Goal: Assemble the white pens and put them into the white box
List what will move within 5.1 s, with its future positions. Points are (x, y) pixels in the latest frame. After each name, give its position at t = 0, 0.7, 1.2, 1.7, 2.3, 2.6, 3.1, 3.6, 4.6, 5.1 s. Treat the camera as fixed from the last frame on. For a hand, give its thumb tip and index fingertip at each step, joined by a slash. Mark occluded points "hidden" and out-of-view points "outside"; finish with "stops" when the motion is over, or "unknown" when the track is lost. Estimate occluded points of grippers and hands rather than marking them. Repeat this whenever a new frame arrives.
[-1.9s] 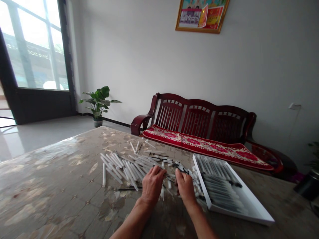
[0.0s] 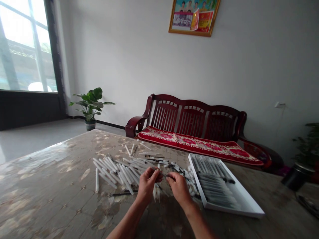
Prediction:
white pen: (164, 175) (196, 165) (214, 173) hidden hidden hidden hidden hidden hidden hidden
left hand: (160, 170)/(159, 171) (157, 168)/(159, 170) (158, 169)/(159, 171) (160, 171)/(160, 172) (159, 170)/(160, 172) (148, 165)/(150, 167) (139, 166)/(142, 166) (151, 173)/(155, 168) (153, 166)/(153, 172) (150, 167)/(151, 171)
right hand: (168, 178)/(165, 179) (196, 165)/(194, 165) (217, 175)/(211, 174) (203, 174)/(201, 169) (202, 178)/(203, 170) (200, 171)/(199, 166) (153, 184)/(155, 180) (164, 177)/(162, 178) (175, 182)/(173, 181) (172, 178)/(169, 179)

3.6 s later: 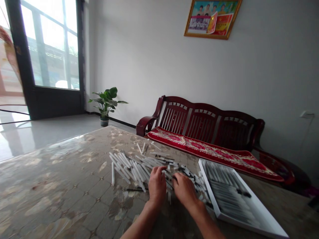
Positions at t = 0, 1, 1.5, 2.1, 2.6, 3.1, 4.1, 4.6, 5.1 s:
white pen: hidden (155, 169) (158, 170) (159, 170) (174, 176) (163, 171) (161, 171) (165, 172) (168, 174)
left hand: (163, 173)/(166, 169) (165, 166)/(164, 172) (162, 167)/(162, 171) (163, 168)/(163, 172) (179, 176)/(176, 178) (165, 168)/(163, 170) (166, 168)/(164, 171) (169, 169)/(168, 172) (172, 172)/(170, 174)
right hand: (175, 179)/(172, 180) (185, 186)/(183, 185) (183, 181)/(179, 182) (185, 181)/(182, 181) (183, 180)/(182, 170) (188, 175)/(186, 171) (185, 181)/(181, 180) (185, 175)/(185, 174) (181, 176)/(183, 174)

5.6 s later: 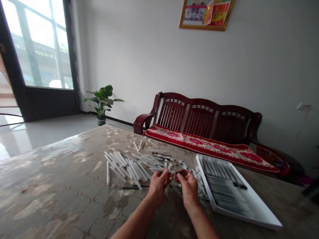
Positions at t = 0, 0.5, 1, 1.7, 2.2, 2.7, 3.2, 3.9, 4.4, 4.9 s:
white pen: (165, 171) (168, 171) (172, 174) (173, 173) (172, 173) (172, 174) (162, 168) (160, 169) (162, 168) (170, 170)
clear pen cap with black clip: hidden hidden hidden hidden hidden hidden hidden (191, 172) (183, 169) (180, 171)
left hand: (169, 169)/(167, 170) (171, 169)/(168, 171) (173, 172)/(170, 174) (174, 172)/(171, 174) (174, 172)/(171, 174) (174, 172)/(172, 174) (170, 169)/(158, 160) (167, 166)/(164, 167) (161, 163)/(164, 165) (164, 165)/(167, 167)
right hand: (178, 173)/(180, 172) (179, 176)/(176, 172) (181, 174)/(178, 168) (181, 173)/(178, 168) (181, 173)/(178, 166) (178, 171)/(173, 169) (195, 176)/(190, 175) (192, 177)/(189, 175) (181, 168)/(181, 167) (181, 173)/(176, 169)

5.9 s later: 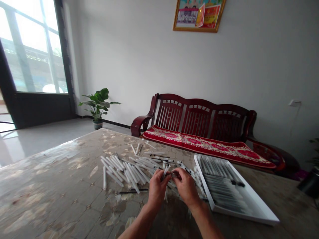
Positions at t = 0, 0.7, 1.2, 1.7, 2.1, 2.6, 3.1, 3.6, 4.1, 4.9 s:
white pen: (169, 173) (172, 171) (167, 173) (168, 175) (169, 174) (172, 171) (200, 160) (223, 167) hidden hidden
left hand: (171, 174)/(172, 175) (166, 169)/(167, 173) (155, 165)/(159, 169) (160, 167)/(164, 172) (162, 166)/(166, 172) (164, 167)/(168, 168) (178, 180)/(177, 180) (168, 172)/(166, 172) (166, 171)/(163, 171) (155, 169)/(155, 168)
right hand: (175, 176)/(171, 173) (179, 173)/(177, 171) (175, 177)/(170, 174) (175, 178)/(170, 174) (172, 177)/(169, 176) (173, 171)/(174, 169) (207, 156)/(206, 161) (220, 158)/(221, 163) (218, 164)/(216, 163) (172, 163)/(170, 162)

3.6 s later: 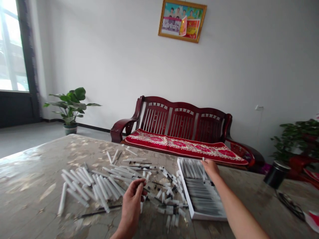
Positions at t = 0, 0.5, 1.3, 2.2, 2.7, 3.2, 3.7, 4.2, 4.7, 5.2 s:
left hand: (145, 182)/(145, 181) (143, 181)/(142, 181) (131, 179)/(132, 178) (128, 179)/(129, 176) (129, 181)/(132, 177) (140, 193)/(144, 193) (141, 185)/(144, 183) (126, 177)/(126, 179) stops
right hand: (201, 161)/(202, 165) (200, 167)/(198, 165) (154, 170)/(153, 168) (160, 188)/(152, 186) (149, 191)/(146, 192) (153, 197)/(151, 201) (157, 191)/(149, 187) (165, 175)/(163, 174) stops

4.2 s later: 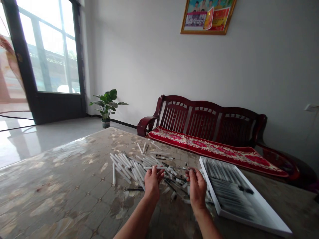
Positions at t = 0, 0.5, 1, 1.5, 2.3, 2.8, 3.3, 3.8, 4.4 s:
white pen: (154, 168) (154, 168) (156, 169) (163, 170) (163, 170) (164, 170) (167, 171) (169, 172) (170, 171)
left hand: (156, 166)/(156, 168) (156, 166)/(157, 168) (156, 167)/(157, 169) (165, 168)/(163, 170) (164, 169)/(163, 171) (164, 168)/(163, 171) (165, 169)/(164, 172) (167, 168)/(165, 172) (170, 168)/(167, 171)
right hand: (191, 169)/(188, 169) (191, 169)/(188, 170) (193, 169)/(189, 170) (183, 171)/(180, 168) (183, 179)/(181, 178) (178, 171)/(177, 170) (179, 173)/(177, 172) (179, 171)/(177, 174) (180, 171)/(179, 177)

